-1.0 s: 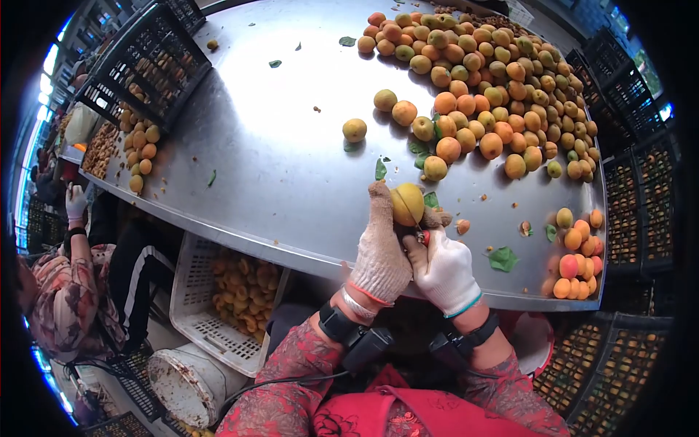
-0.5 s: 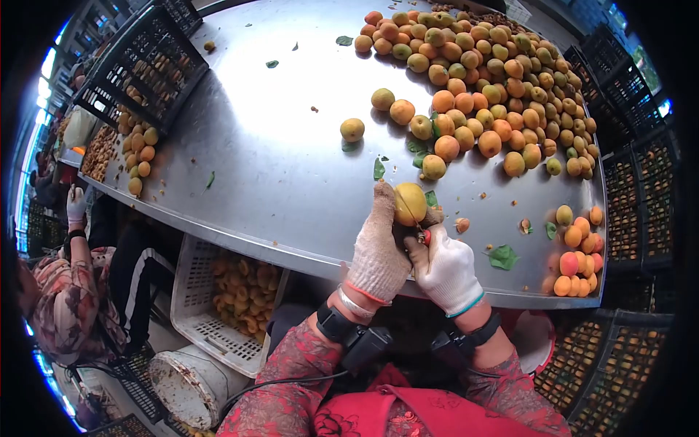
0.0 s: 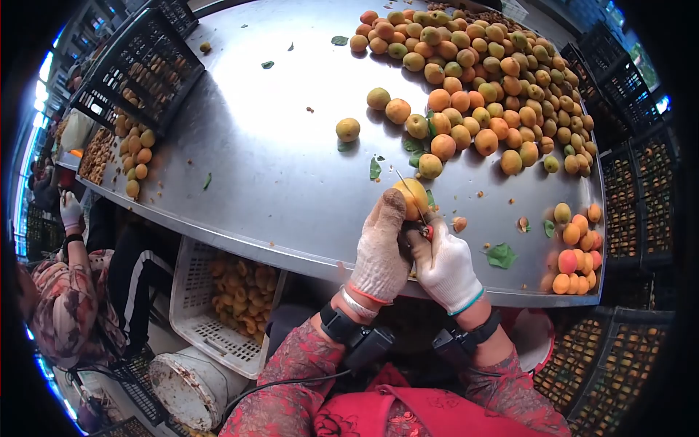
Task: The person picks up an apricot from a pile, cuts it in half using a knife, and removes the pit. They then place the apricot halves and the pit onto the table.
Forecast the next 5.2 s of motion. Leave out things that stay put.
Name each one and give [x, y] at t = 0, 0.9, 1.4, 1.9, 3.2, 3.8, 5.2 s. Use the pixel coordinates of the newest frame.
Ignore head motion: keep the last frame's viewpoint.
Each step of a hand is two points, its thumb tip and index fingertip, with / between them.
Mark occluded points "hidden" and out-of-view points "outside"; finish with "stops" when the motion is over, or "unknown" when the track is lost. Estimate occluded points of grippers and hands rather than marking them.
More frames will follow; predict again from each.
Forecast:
yellow apricot: [411, 199] [412, 199] [415, 200] [402, 203] [399, 211] [407, 208] hidden
small red-handled knife: [417, 210] [419, 208] [413, 205] hidden hidden hidden [453, 226]
left hand: [393, 194]/[417, 187] [412, 200]/[412, 181] [398, 198]/[413, 187] [382, 193]/[410, 192] [386, 201]/[401, 195] [395, 192]/[415, 186] [442, 238]/[442, 217]
right hand: [413, 234]/[422, 223] [415, 236]/[426, 240] [413, 239]/[417, 235] [416, 228]/[416, 222] [399, 242]/[390, 253] [400, 269]/[397, 263] [447, 221]/[455, 218]

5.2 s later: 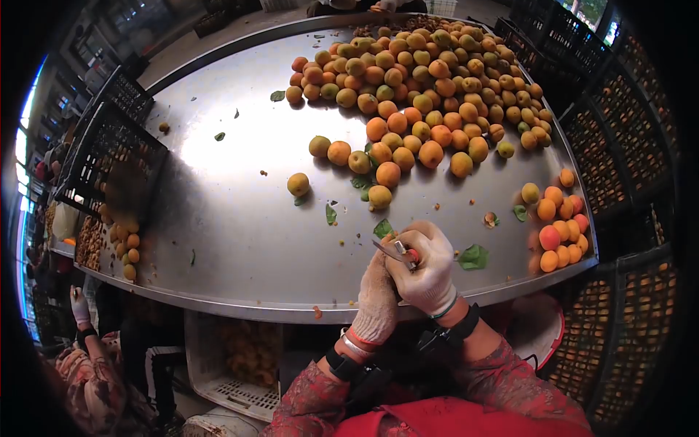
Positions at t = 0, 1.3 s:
small red-handled knife: [398, 253] [417, 232]
left hand: [401, 263]/[398, 243] [351, 241]/[382, 234]
right hand: [392, 251]/[398, 247] [401, 235]/[400, 230]

